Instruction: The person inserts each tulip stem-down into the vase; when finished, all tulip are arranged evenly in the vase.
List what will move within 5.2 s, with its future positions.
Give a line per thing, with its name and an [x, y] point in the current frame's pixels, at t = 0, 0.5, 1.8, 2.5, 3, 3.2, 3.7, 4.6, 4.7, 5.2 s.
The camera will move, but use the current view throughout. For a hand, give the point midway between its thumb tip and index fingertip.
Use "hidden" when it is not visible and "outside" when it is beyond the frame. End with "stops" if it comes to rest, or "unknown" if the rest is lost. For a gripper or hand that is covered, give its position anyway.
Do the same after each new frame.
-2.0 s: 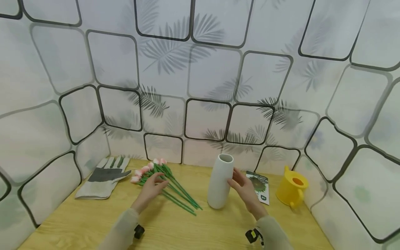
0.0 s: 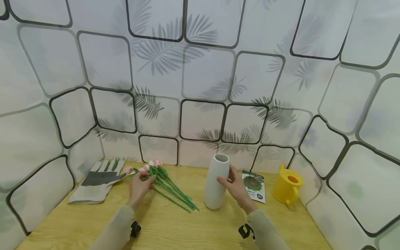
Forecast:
pink tulip with green stem: [145, 179] [150, 167] [161, 146] [165, 138] [174, 133] [177, 131] [184, 126] [211, 130] [213, 132] [219, 137]
left hand: [153, 174] [156, 164] [166, 143] [166, 133] [177, 128] [183, 127] [191, 126] [213, 138] [215, 141] [219, 147]

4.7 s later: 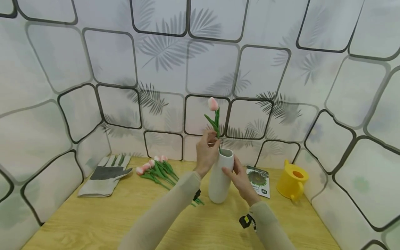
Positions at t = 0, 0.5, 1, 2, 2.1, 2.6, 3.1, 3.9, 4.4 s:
pink tulip with green stem: [217, 128] [224, 132] [228, 137] [229, 142] [231, 145] stops
left hand: [219, 136] [223, 142] [226, 145] [226, 149] [226, 149] [220, 148] [208, 159] [179, 167] [167, 173]

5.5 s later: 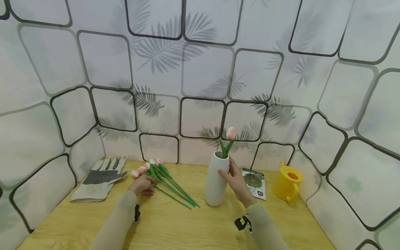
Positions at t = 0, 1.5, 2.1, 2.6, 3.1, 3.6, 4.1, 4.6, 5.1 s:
pink tulip with green stem: [154, 185] [155, 167] [163, 156] [167, 147] [168, 136] [172, 129] [178, 120] [189, 122] [205, 128]
left hand: [153, 185] [160, 163] [168, 154] [171, 144] [170, 130] [170, 123] [181, 117] [193, 120] [208, 129]

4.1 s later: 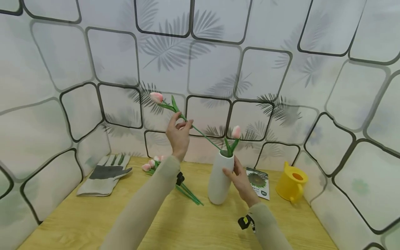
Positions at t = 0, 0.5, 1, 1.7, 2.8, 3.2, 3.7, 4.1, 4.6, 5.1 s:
pink tulip with green stem: [184, 119] [195, 120] [210, 126] [220, 136] [227, 144] stops
pink tulip with green stem: [152, 174] [152, 174] [152, 174] [152, 174] [152, 174] [152, 174] [152, 174] [152, 174] [152, 174] [167, 176]
left hand: [187, 116] [199, 119] [214, 128] [222, 140] [225, 147] [221, 145] [210, 153] [192, 161] [175, 168] [165, 175]

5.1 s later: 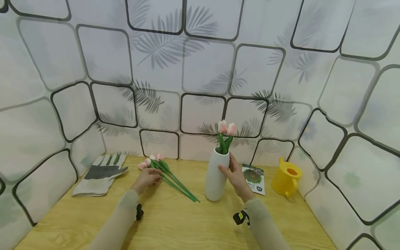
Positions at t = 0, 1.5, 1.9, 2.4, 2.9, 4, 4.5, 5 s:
pink tulip with green stem: [159, 176] [157, 170] [155, 159] [162, 148] [168, 133] [188, 116] [196, 116] [203, 123]
left hand: [161, 174] [160, 168] [160, 157] [165, 144] [169, 129] [193, 115] [200, 115] [208, 124]

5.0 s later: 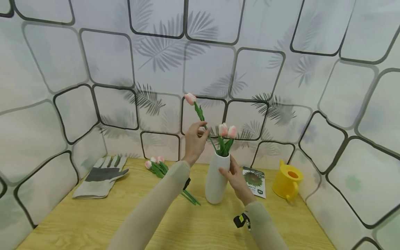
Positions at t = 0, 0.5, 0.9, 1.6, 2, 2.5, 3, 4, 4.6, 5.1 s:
pink tulip with green stem: [204, 125] [213, 132] [216, 136] [219, 140] stops
left hand: [209, 126] [215, 136] [218, 142] [219, 145] [218, 143] [218, 145] [211, 147] [174, 167] [164, 174] [163, 177]

